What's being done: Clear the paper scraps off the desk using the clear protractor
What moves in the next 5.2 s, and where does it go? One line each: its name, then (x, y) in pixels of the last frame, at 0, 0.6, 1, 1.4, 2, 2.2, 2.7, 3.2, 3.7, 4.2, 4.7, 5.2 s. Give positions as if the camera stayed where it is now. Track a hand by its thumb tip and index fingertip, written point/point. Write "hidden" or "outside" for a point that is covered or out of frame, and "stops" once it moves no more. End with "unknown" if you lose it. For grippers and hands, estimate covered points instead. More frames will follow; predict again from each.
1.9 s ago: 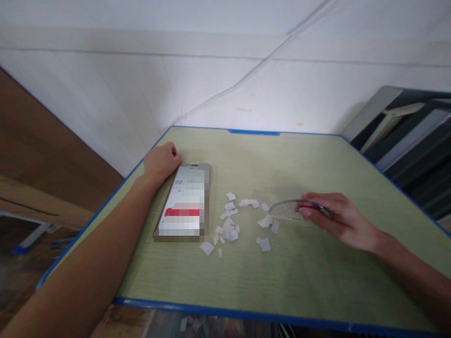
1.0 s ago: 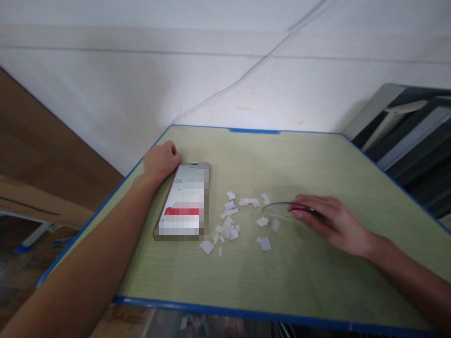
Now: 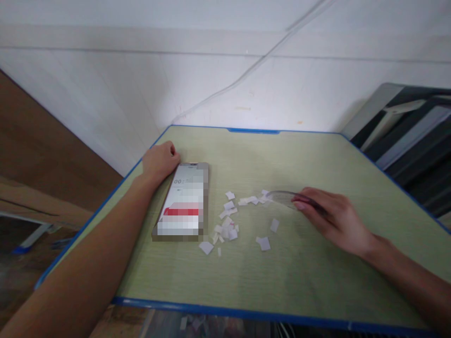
clear plastic protractor: (290, 200) (281, 224) (300, 223) (296, 197) (289, 190) (297, 205) (288, 197) (289, 209) (284, 204) (290, 202) (285, 210) (286, 207)
bunch of white paper scraps: (266, 208) (266, 211) (271, 219) (271, 215) (274, 221) stops
right hand: (295, 203)/(291, 210) (288, 219)/(286, 229) (298, 217)/(308, 230) (295, 196)/(300, 207) (293, 190)/(300, 202) (297, 199)/(308, 212) (288, 195)/(298, 210) (290, 202)/(301, 216) (286, 202)/(293, 215) (291, 200)/(298, 211) (288, 205)/(296, 218) (287, 204)/(296, 218)

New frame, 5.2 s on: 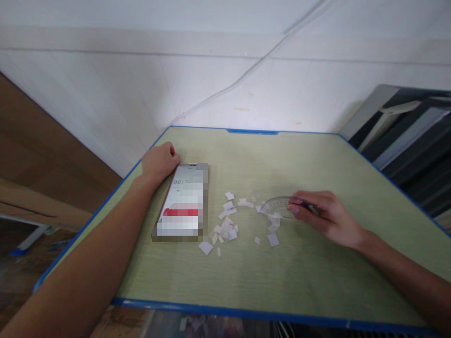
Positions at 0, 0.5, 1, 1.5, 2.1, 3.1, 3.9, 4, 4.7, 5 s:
clear plastic protractor: (285, 207) (285, 207) (289, 202) (287, 205) (281, 199) (297, 250) (301, 266) (308, 271) (309, 272) (321, 294)
bunch of white paper scraps: (273, 223) (272, 222) (272, 222) (272, 222) (273, 220) (295, 288) (301, 292) (309, 299) (326, 316) (334, 323)
right hand: (286, 204)/(295, 218) (288, 203)/(298, 218) (290, 199)/(296, 212) (290, 200)/(294, 212) (287, 199)/(286, 207) (297, 241)/(308, 256) (303, 254)/(314, 271) (309, 260)/(321, 278) (317, 274)/(342, 279) (338, 297)/(360, 304)

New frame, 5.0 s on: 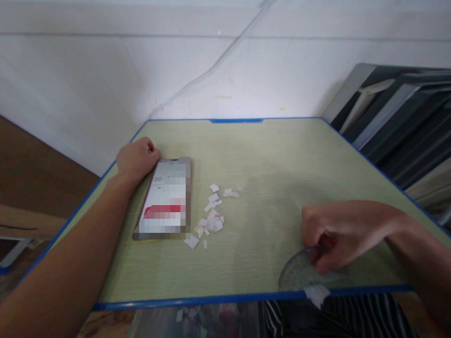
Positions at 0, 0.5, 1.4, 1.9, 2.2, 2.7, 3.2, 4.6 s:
clear plastic protractor: (304, 270) (313, 274) (265, 199) (252, 187) (264, 202) (258, 212) (249, 196) (241, 201)
right hand: (319, 271)/(338, 275) (326, 277)/(354, 283) (265, 192)/(268, 205) (263, 187)/(258, 195) (271, 199)/(273, 211) (260, 212)/(266, 226) (259, 195)/(263, 207) (257, 192)/(255, 205)

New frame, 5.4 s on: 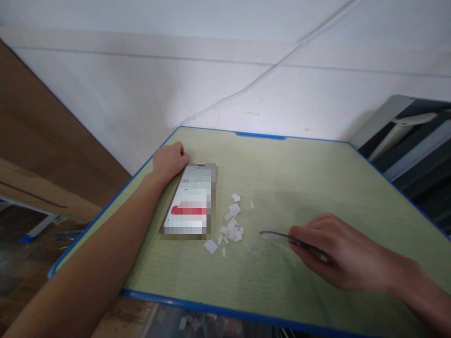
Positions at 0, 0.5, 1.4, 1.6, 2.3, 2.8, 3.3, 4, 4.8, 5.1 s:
clear plastic protractor: (285, 240) (258, 266) (271, 234) (275, 234) (264, 253) (271, 240) (271, 238) (265, 248) (263, 245) (263, 242)
pile of white paper scraps: (233, 225) (233, 225) (233, 225) (233, 225) (233, 225) (235, 228) (235, 229) (238, 232) stops
right hand: (295, 240)/(301, 259) (275, 269)/(278, 287) (279, 233)/(286, 250) (278, 233)/(288, 251) (277, 251)/(284, 274) (285, 241)/(293, 264) (281, 238)/(288, 259) (279, 249)/(289, 275) (280, 240)/(280, 259) (279, 238)/(278, 255)

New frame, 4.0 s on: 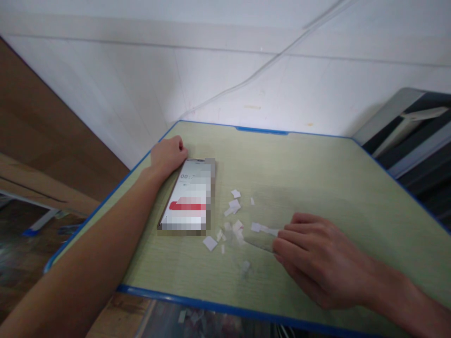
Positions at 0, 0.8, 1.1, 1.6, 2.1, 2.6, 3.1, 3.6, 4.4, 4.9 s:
clear plastic protractor: (265, 245) (263, 241) (263, 239) (262, 238) (262, 239) (262, 228) (267, 235) (282, 221) (259, 208) (265, 212)
pile of white paper scraps: (237, 228) (239, 228) (239, 228) (239, 228) (238, 229) (239, 229) (241, 230) (259, 226) (254, 223) (255, 222)
right hand: (280, 247)/(290, 272) (280, 237)/(280, 256) (280, 235)/(278, 252) (279, 236)/(278, 252) (281, 235)/(275, 249) (275, 228)/(275, 236) (275, 233)/(279, 247) (289, 222)/(294, 237) (264, 206)/(272, 221) (270, 207)/(277, 221)

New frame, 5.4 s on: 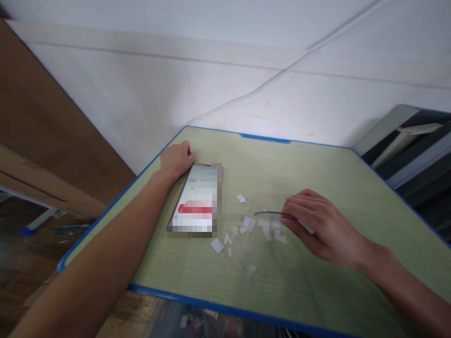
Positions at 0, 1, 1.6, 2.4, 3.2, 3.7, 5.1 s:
clear plastic protractor: (277, 218) (270, 204) (267, 202) (294, 218) (296, 235) (259, 223) (256, 231)
pile of white paper scraps: (261, 228) (270, 226) (269, 225) (273, 232) (306, 251) (306, 257) (306, 257)
right hand: (280, 218)/(287, 233) (273, 209)/(278, 218) (271, 205)/(275, 215) (291, 214)/(300, 227) (307, 215)/(305, 228) (273, 217)/(269, 227) (268, 226)/(268, 238)

